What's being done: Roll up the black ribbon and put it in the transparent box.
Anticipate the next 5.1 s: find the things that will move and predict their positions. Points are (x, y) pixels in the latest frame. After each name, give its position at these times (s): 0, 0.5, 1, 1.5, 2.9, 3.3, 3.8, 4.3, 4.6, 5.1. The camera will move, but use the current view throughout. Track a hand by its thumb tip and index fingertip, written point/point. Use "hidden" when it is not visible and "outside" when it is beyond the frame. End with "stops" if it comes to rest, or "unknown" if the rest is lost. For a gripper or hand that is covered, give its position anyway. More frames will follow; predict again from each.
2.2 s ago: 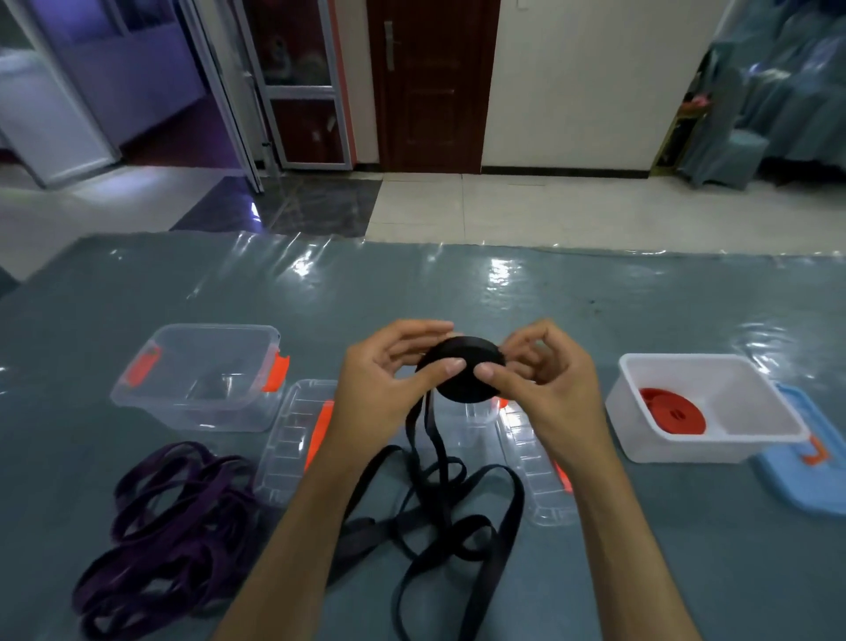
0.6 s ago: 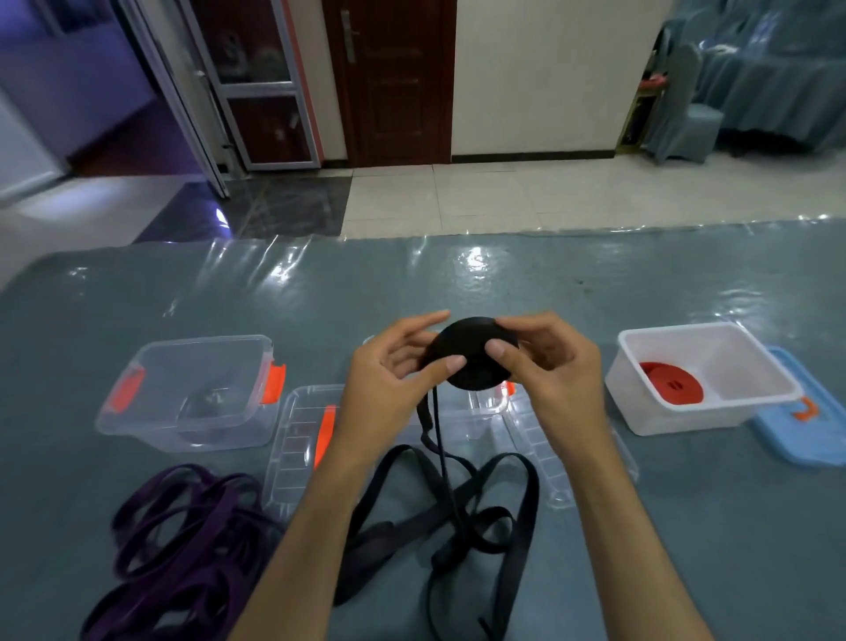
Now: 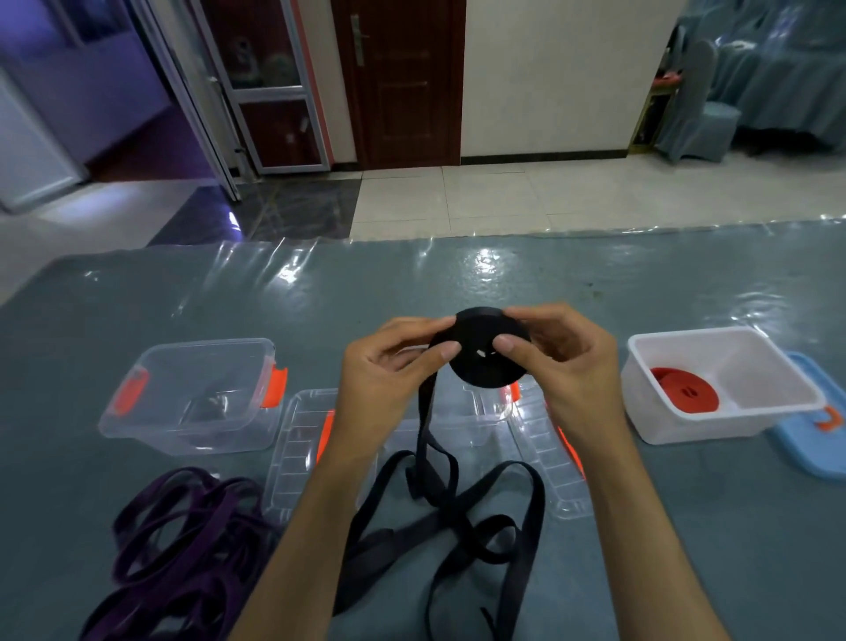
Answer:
narrow black ribbon: (481, 349) (477, 370) (488, 392) (492, 383) (498, 386) (502, 377) (500, 392) (494, 407) (489, 416) (493, 429)
left hand: (452, 350)/(447, 321) (465, 364)/(453, 324) (472, 389)/(464, 357) (469, 387)/(459, 354) (483, 370)/(473, 340) (478, 369)/(477, 337) (488, 378)/(485, 362) (476, 387)/(479, 360) (470, 395)/(469, 375) (474, 403)/(485, 390)
right hand: (497, 343)/(509, 315) (493, 365)/(515, 352) (501, 383)/(505, 346) (509, 371)/(517, 352) (513, 372)/(533, 354) (515, 370)/(524, 337) (507, 383)/(512, 360) (496, 402)/(507, 366) (491, 408)/(506, 378) (497, 421)/(490, 374)

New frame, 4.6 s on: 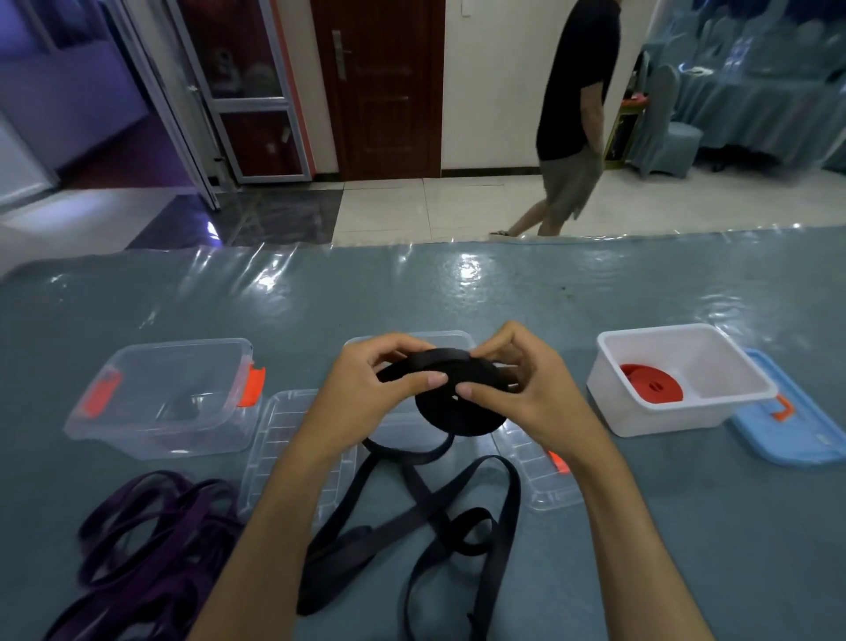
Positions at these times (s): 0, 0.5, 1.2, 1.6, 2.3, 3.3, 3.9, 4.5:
narrow black ribbon: (459, 394) (463, 406) (461, 439) (486, 411) (508, 396) (501, 380) (488, 394) (478, 436)
left hand: (441, 375)/(440, 355) (444, 382)/(455, 370) (447, 402)/(439, 380) (443, 463)/(435, 392) (371, 410)/(364, 403) (362, 392)/(346, 379) (347, 422)/(375, 397) (454, 420)/(453, 406)
right hand: (461, 387)/(475, 358) (467, 399)/(460, 354) (465, 424)/(476, 388) (496, 401)/(500, 364) (517, 382)/(525, 346) (509, 364)/(514, 334) (493, 386)/(491, 355) (475, 425)/(464, 390)

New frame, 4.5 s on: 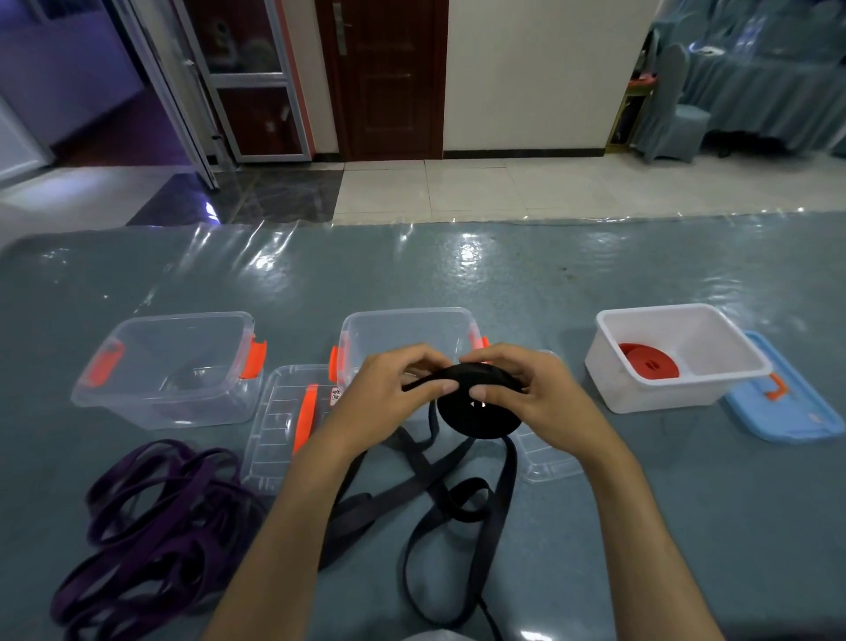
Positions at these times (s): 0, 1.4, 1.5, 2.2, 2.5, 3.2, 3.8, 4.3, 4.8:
narrow black ribbon: (476, 400) (466, 357) (466, 365) (475, 361) (467, 374) (456, 370) (414, 334) (415, 374) (408, 381)
left hand: (453, 385)/(452, 372) (444, 352)/(438, 322) (447, 356)/(433, 331) (441, 345)/(438, 322) (428, 354)/(429, 338) (410, 352)/(398, 354) (387, 327)/(382, 314) (394, 369)/(392, 357) (385, 372)/(382, 365)
right hand: (473, 390)/(463, 356) (481, 349)/(506, 333) (479, 357)/(501, 334) (487, 362)/(506, 325) (474, 381)/(496, 339) (463, 375)/(479, 327) (435, 333)/(438, 314) (432, 369)/(433, 369) (430, 362)/(434, 357)

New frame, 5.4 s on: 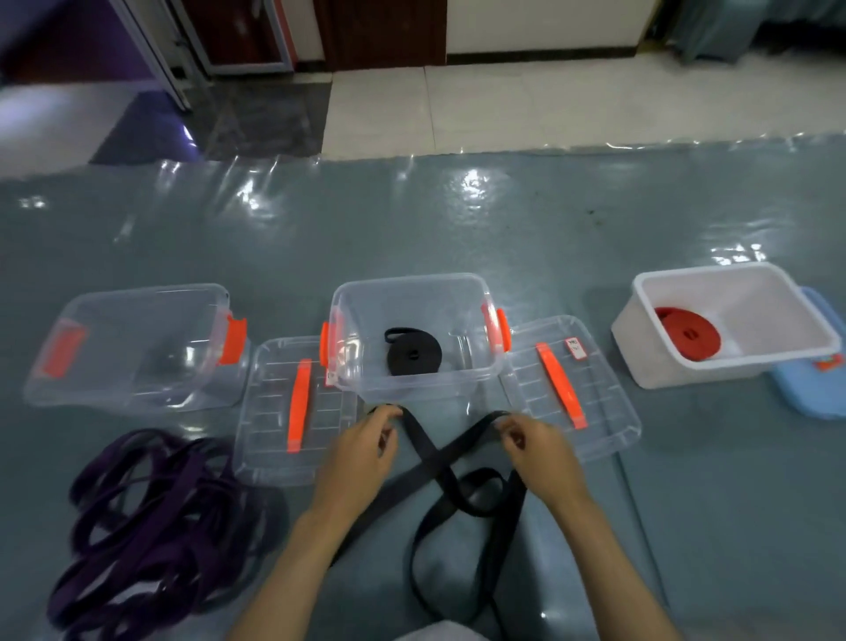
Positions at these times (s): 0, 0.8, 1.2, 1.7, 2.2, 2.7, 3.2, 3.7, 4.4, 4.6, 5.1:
wide black ribbon: (442, 473) (439, 483) (451, 476) (470, 475) (452, 450) (462, 455) (449, 483) (472, 449) (471, 429) (468, 424) (478, 425)
left hand: (392, 433)/(400, 415) (440, 527)/(433, 472) (462, 534)/(435, 483) (490, 519)/(466, 495) (456, 461)/(446, 448) (428, 421)/(410, 421) (448, 425)/(438, 408) (450, 425)/(444, 418) (457, 455)/(456, 423) (450, 451)/(442, 421) (480, 450)/(472, 419)
right hand: (505, 440)/(497, 431) (488, 507)/(498, 518) (490, 524)/(488, 499) (506, 511)/(508, 483) (543, 465)/(548, 442) (544, 439)/(555, 406) (497, 439)/(496, 441) (476, 482)/(469, 408) (499, 451)/(496, 429) (508, 420)/(507, 401) (488, 422)/(485, 414)

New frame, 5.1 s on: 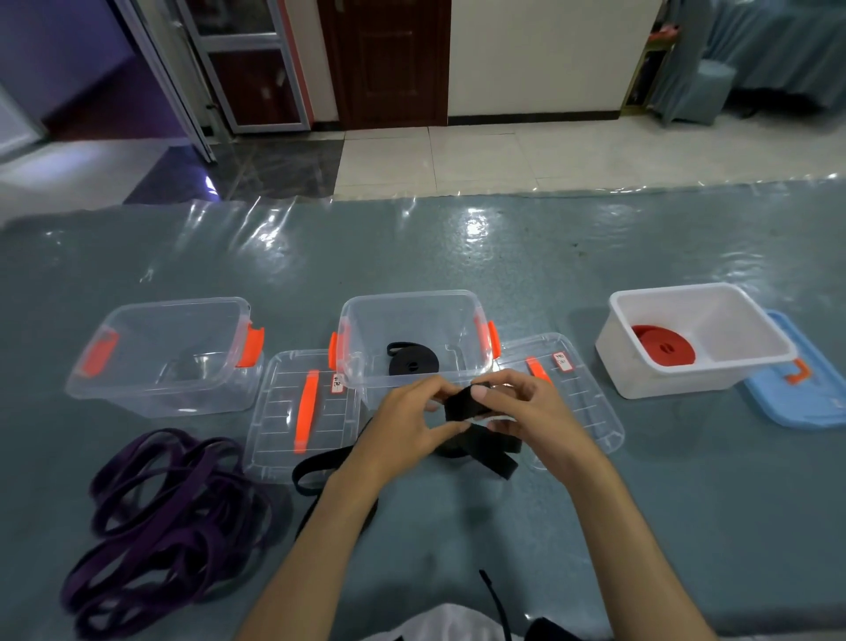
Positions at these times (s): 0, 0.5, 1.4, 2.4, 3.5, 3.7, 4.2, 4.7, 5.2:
wide black ribbon: (469, 416) (467, 417) (451, 387) (451, 325) (454, 330) (455, 339) (479, 325) (471, 333) (472, 321)
left hand: (467, 423)/(461, 397) (466, 428)/(458, 400) (461, 386)/(464, 351) (454, 336)/(437, 316) (445, 345)/(435, 318) (443, 342)/(437, 316) (462, 345)/(450, 316) (461, 345)/(449, 310) (470, 334)/(442, 291)
right hand: (473, 394)/(472, 390) (483, 403)/(480, 389) (478, 379)/(477, 353) (465, 326)/(473, 313) (472, 336)/(483, 325) (473, 347)/(491, 347) (503, 330)/(517, 325) (490, 337)/(512, 340) (490, 320)/(508, 297)

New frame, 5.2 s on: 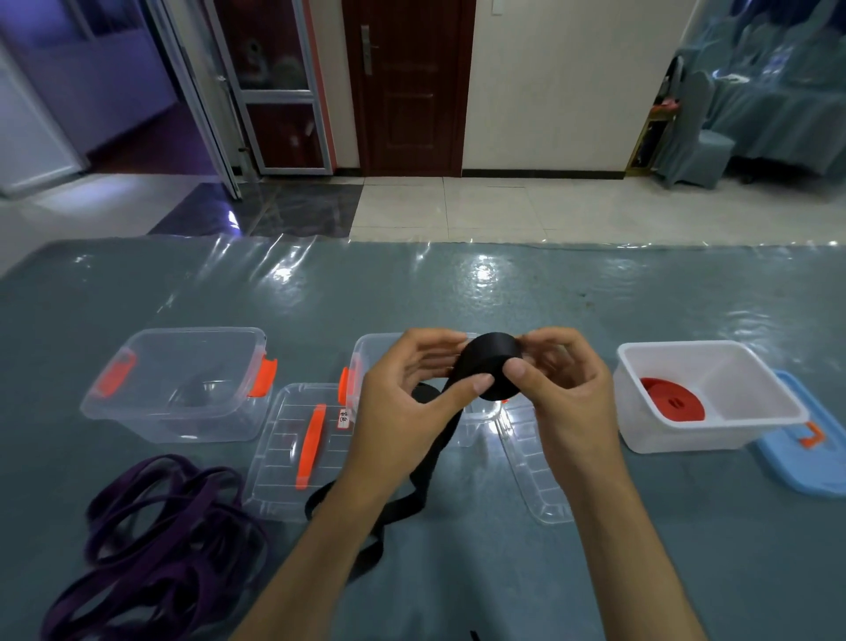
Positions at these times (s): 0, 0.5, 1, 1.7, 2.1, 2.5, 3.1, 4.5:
wide black ribbon: (488, 365) (487, 351) (499, 350) (496, 380) (491, 379) (483, 381) (476, 373) (440, 321)
left hand: (486, 377)/(460, 335) (482, 358)/(470, 328) (483, 356)/(472, 325) (495, 380)/(482, 357) (480, 393)/(462, 360) (465, 387)/(463, 363) (449, 382)/(447, 346) (427, 302)/(408, 261)
right hand: (506, 365)/(523, 344) (497, 353)/(519, 355) (521, 347)/(537, 342) (511, 379)/(526, 378) (513, 383)/(531, 354) (498, 382)/(512, 369) (494, 378)/(506, 345) (468, 323)/(494, 320)

